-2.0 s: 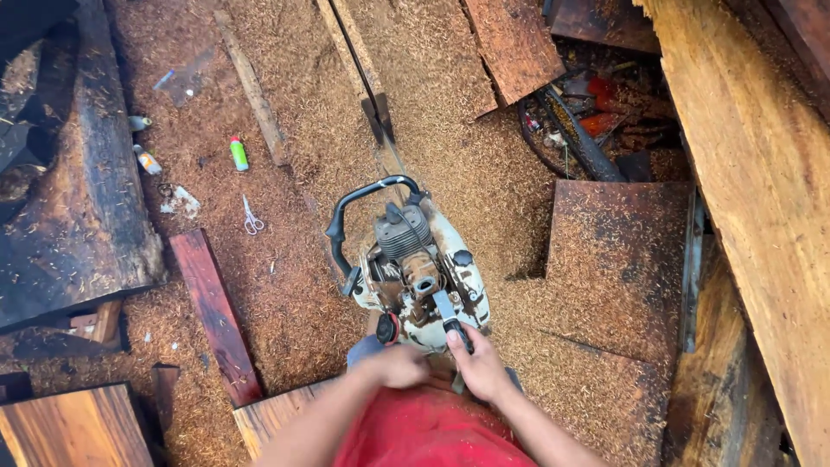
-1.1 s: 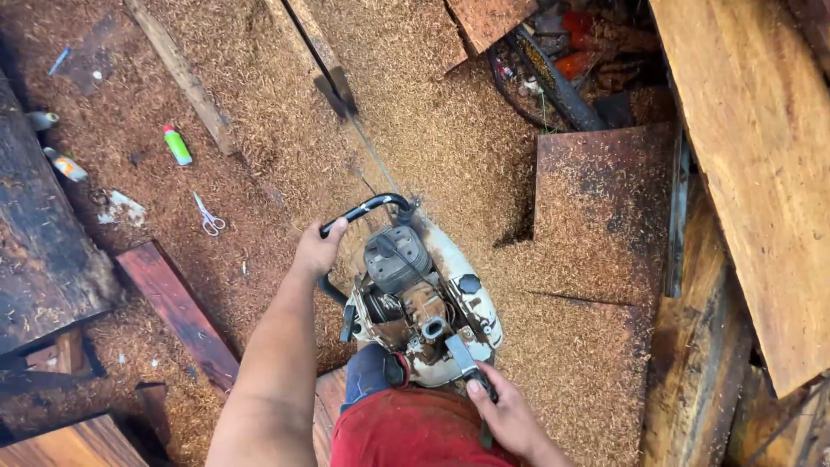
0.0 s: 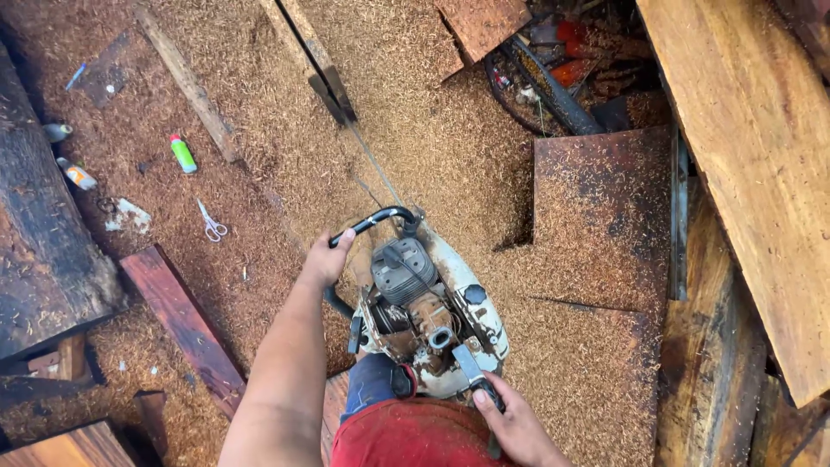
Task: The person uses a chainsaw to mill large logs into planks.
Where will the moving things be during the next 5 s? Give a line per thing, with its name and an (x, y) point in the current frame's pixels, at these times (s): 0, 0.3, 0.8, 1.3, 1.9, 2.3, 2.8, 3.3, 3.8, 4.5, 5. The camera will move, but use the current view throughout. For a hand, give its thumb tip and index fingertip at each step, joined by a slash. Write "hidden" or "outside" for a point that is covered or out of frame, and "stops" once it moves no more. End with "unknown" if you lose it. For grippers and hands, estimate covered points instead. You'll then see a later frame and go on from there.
white chainsaw with black handle: (425, 302) (427, 301) (426, 299) (410, 267) (358, 203) (349, 199) (354, 206) (358, 210) (369, 227) (373, 236) (382, 244)
left hand: (351, 230)/(331, 235) (352, 227)/(334, 227) (357, 222)/(350, 224) (334, 199)/(325, 206) (288, 121)/(276, 131) (279, 118)/(268, 124) (288, 127)/(278, 134) (293, 135)/(285, 145) (303, 151)/(293, 160) (296, 173)/(293, 190) (299, 175)/(291, 181)
right hand: (476, 392)/(478, 372) (476, 394)/(477, 375) (482, 382)/(484, 364) (470, 336)/(473, 323) (405, 290)/(412, 274) (394, 282)/(405, 270) (398, 289)/(410, 278) (401, 289)/(416, 282) (417, 311)/(429, 298) (422, 326)/(429, 313) (435, 328)/(441, 312)

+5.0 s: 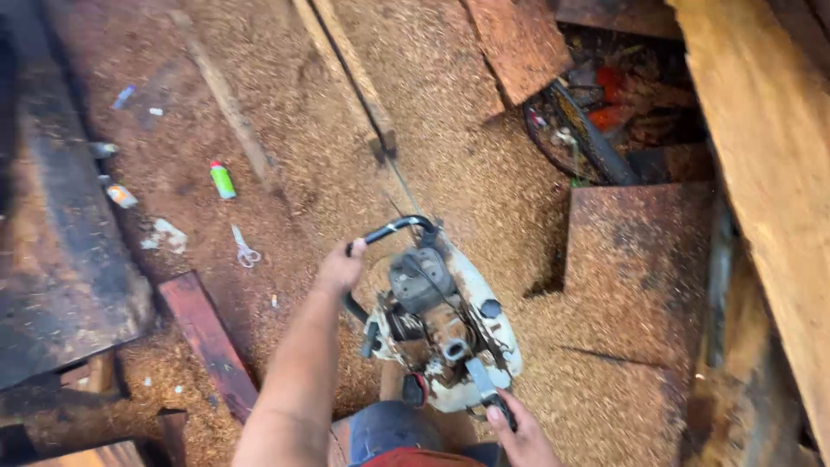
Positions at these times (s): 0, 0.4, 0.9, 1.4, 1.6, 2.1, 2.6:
white chainsaw with black handle: (438, 314) (444, 315) (443, 322) (446, 326) (447, 330) (448, 334) (451, 337)
left hand: (362, 240)/(351, 242) (371, 248)/(362, 253) (372, 251)/(361, 259) (377, 247)/(365, 249) (385, 248)/(376, 251) (392, 251)/(382, 253) (397, 258)/(386, 262)
right hand: (491, 408)/(494, 387) (501, 404)/(499, 387) (499, 414)/(499, 397) (498, 422)/(498, 404) (500, 424)/(499, 406) (504, 431)/(503, 412) (505, 431)/(505, 412)

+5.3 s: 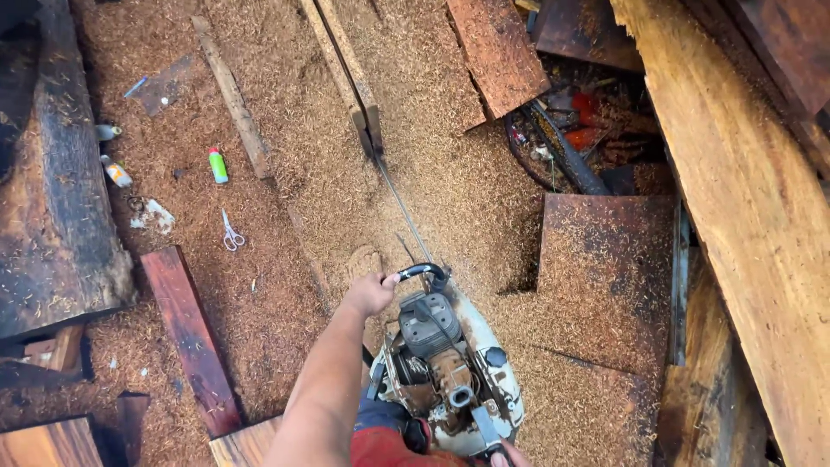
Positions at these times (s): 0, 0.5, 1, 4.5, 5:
white chainsaw with black handle: (444, 358) (448, 362) (446, 356) (341, 150) (338, 117)
right hand: (496, 466)/(490, 446) (494, 451)/(491, 433) (494, 450)/(491, 436) (378, 205)/(384, 220) (380, 192)/(386, 193)

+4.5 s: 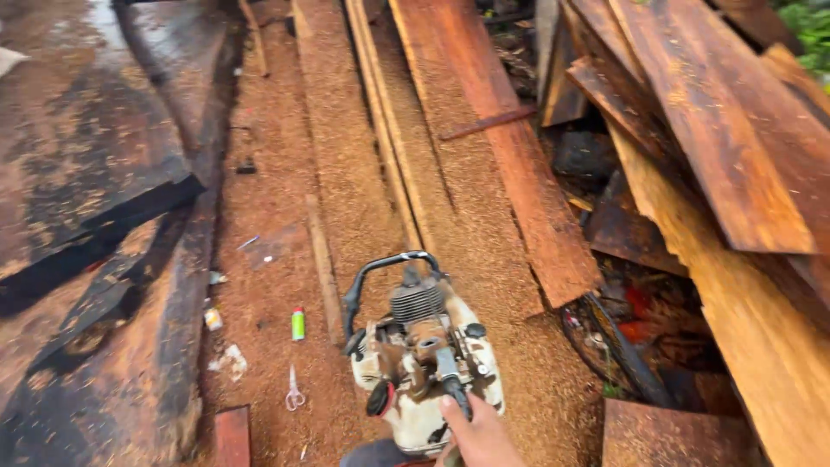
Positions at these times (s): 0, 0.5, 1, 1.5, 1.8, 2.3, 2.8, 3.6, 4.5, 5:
white chainsaw with black handle: (423, 344) (425, 317) (413, 309) (410, 304) (410, 313) (412, 323) (405, 295) (400, 223) (401, 233) (402, 243)
right hand: (449, 401)/(449, 410) (452, 391)/(454, 386) (438, 365)/(440, 358) (434, 361)/(432, 358) (434, 373)/(431, 373) (440, 391)/(437, 392) (431, 347)/(428, 354) (413, 256)/(414, 263) (417, 268)/(414, 275) (422, 284)/(419, 296)

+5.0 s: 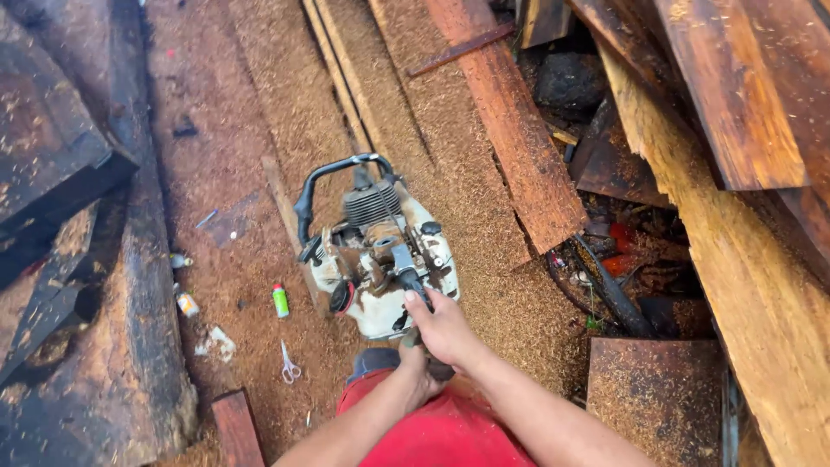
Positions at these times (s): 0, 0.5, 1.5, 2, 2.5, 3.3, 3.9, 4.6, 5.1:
white chainsaw with black handle: (380, 241) (386, 254) (405, 284) (387, 248) (377, 208) (352, 140) stops
left hand: (422, 319)/(440, 329) (427, 329)/(450, 340) (434, 379)/(459, 396) (430, 365)/(450, 380) (429, 319)/(441, 327) (389, 230)/(402, 239) (376, 215)/(395, 224) (380, 213)/(402, 218) (382, 208)/(405, 211)
right hand: (408, 298)/(406, 307) (416, 312)/(416, 325) (432, 360)/(429, 361) (413, 316)/(411, 312) (397, 258)/(399, 257) (360, 177)/(368, 179) (355, 184)/(364, 188) (356, 191)/(367, 193) (360, 185)/(371, 190)

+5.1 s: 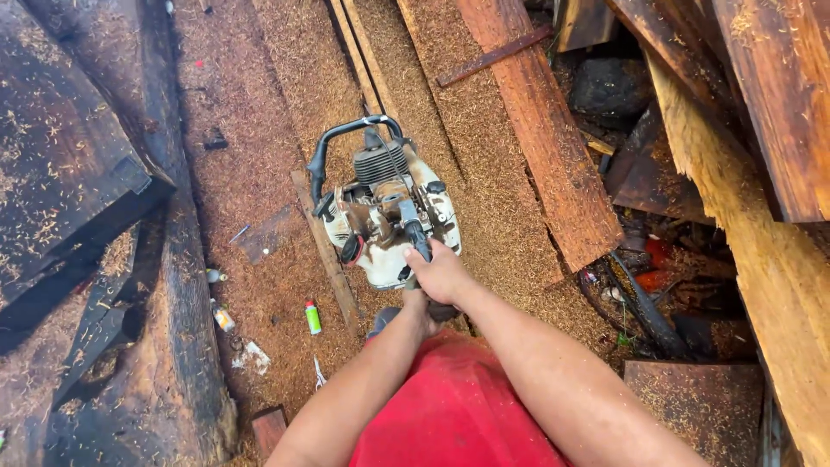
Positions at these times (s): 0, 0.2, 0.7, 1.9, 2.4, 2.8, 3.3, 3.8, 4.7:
white chainsaw with black handle: (386, 197) (388, 203) (403, 231) (391, 208) (365, 151) (366, 130) (369, 128) (371, 132) (382, 156)
left hand: (421, 262)/(445, 266) (422, 268)/(448, 271) (432, 293)/(457, 296) (423, 286)/(444, 293) (399, 244)/(413, 252) (394, 218)/(405, 225) (395, 211)/(412, 221) (391, 212)/(408, 220) (411, 245)/(428, 253)
right hand: (405, 252)/(413, 252) (407, 257)/(413, 259) (424, 285)/(426, 290) (415, 255)/(416, 258) (381, 190)/(382, 198) (377, 164)/(382, 176) (378, 165)/(384, 178) (377, 168)/(382, 179) (394, 195)/(397, 207)

